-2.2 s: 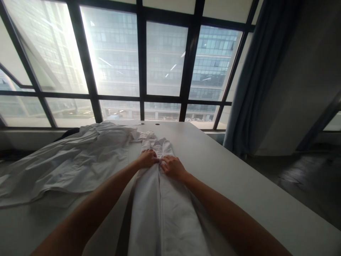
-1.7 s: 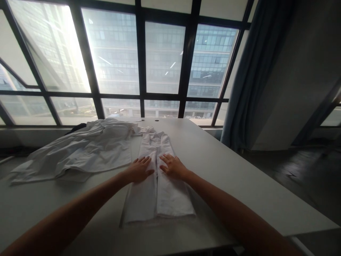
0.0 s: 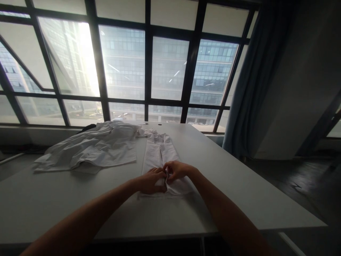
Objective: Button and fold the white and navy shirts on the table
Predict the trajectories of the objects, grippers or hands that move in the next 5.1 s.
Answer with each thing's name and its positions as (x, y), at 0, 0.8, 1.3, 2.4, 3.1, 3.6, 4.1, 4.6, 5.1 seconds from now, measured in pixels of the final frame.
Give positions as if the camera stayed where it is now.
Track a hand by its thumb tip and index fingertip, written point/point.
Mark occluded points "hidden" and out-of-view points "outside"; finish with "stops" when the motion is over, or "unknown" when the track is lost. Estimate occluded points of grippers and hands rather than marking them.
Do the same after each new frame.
left hand: (165, 191)/(168, 180) (146, 176)/(154, 174) (146, 160)/(148, 165) (146, 152)/(143, 145) (145, 155)/(146, 145) (162, 181)/(163, 169) (157, 168)/(162, 161) (168, 180)/(174, 173) (172, 192)/(181, 184)
right hand: (168, 184)/(163, 172) (182, 175)/(174, 168) (184, 160)/(180, 160) (174, 155)/(173, 146) (174, 158)/(171, 154) (164, 166)/(161, 160) (165, 161)/(164, 157) (167, 161)/(165, 156) (175, 156)/(175, 152)

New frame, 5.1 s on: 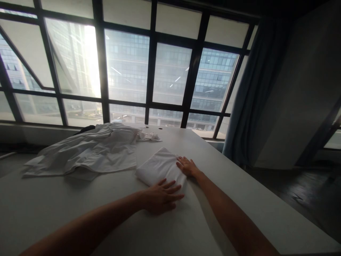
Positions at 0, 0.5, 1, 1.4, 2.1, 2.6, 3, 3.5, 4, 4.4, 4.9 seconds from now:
white shirt (folded): (161, 171) (165, 175) (166, 176) (165, 176) (167, 176) (164, 177) (170, 182) (170, 186) (165, 170) (162, 169) (160, 167)
left hand: (175, 206)/(185, 196) (150, 168)/(151, 169) (142, 160)/(142, 161) (141, 162)/(140, 163) (155, 168)/(154, 164) (168, 192)/(167, 174) (172, 206)/(176, 191) (160, 180)/(160, 171) (151, 169)/(147, 170) (157, 176)/(156, 168) (155, 176)/(154, 166)
right hand: (177, 163)/(176, 159) (179, 165)/(182, 160) (191, 172)/(194, 171) (191, 172)/(194, 173) (179, 164)/(177, 159) (178, 167)/(178, 161) (163, 172)/(161, 164) (176, 163)/(178, 159) (160, 175)/(159, 167) (165, 173)/(165, 165) (163, 172)/(164, 164)

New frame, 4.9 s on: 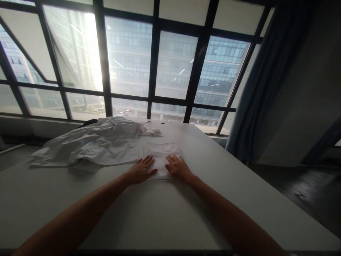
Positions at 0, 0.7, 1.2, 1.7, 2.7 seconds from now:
white shirt (folded): (161, 161) (192, 145) (199, 145) (207, 146) (207, 146)
white long-sleeved shirt with chest pocket: (95, 144) (95, 144) (95, 144) (93, 145) (122, 169)
left hand: (156, 169)/(155, 160) (153, 167)/(153, 160) (152, 166)/(153, 160) (136, 155)/(137, 156) (150, 174)/(150, 163)
right hand: (165, 166)/(165, 158) (191, 152)/(191, 150) unknown

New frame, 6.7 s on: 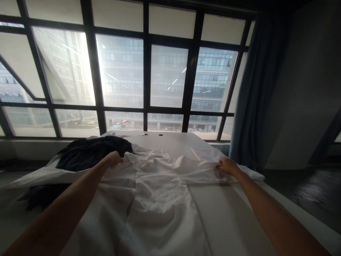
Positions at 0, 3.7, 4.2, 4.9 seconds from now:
white long-sleeved shirt with chest pocket: (155, 199) (155, 222) (158, 224) (160, 227)
right hand: (217, 167)/(219, 166) (185, 187)/(181, 183) (185, 187)/(181, 182) (184, 200)/(180, 181)

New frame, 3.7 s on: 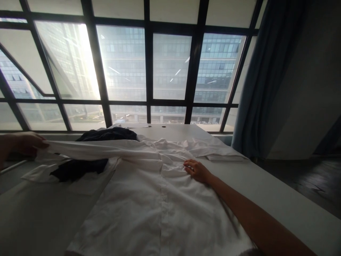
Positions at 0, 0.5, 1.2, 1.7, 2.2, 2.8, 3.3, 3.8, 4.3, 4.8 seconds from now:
white long-sleeved shirt with chest pocket: (160, 196) (163, 197) (164, 198) (164, 207) (162, 185) (164, 180) stops
right hand: (185, 169)/(182, 166) (186, 169)/(182, 166) (184, 179)/(181, 165) (189, 197)/(183, 178) (180, 162)/(182, 155) (181, 157)/(183, 157) (166, 148)/(163, 144) (164, 149)/(163, 149) stops

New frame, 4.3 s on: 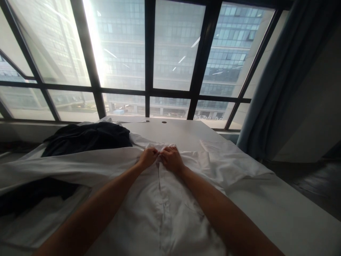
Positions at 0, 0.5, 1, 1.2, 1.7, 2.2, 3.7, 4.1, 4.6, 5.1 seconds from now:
left hand: (158, 152)/(158, 155) (159, 152)/(160, 155) (159, 152)/(159, 156) (160, 153)/(158, 158) (163, 156)/(160, 158) (161, 156)/(162, 157) (157, 152)/(160, 154) (150, 149)/(151, 144) (153, 149)/(151, 143) (151, 145)/(148, 140)
right hand: (160, 156)/(159, 155) (161, 155)/(160, 154) (160, 155)/(159, 154) (161, 156)/(160, 155) (163, 156)/(161, 156) (166, 157)/(162, 156) (172, 150)/(169, 150) (179, 152)/(175, 148) (174, 150)/(174, 149) (171, 145)/(173, 144)

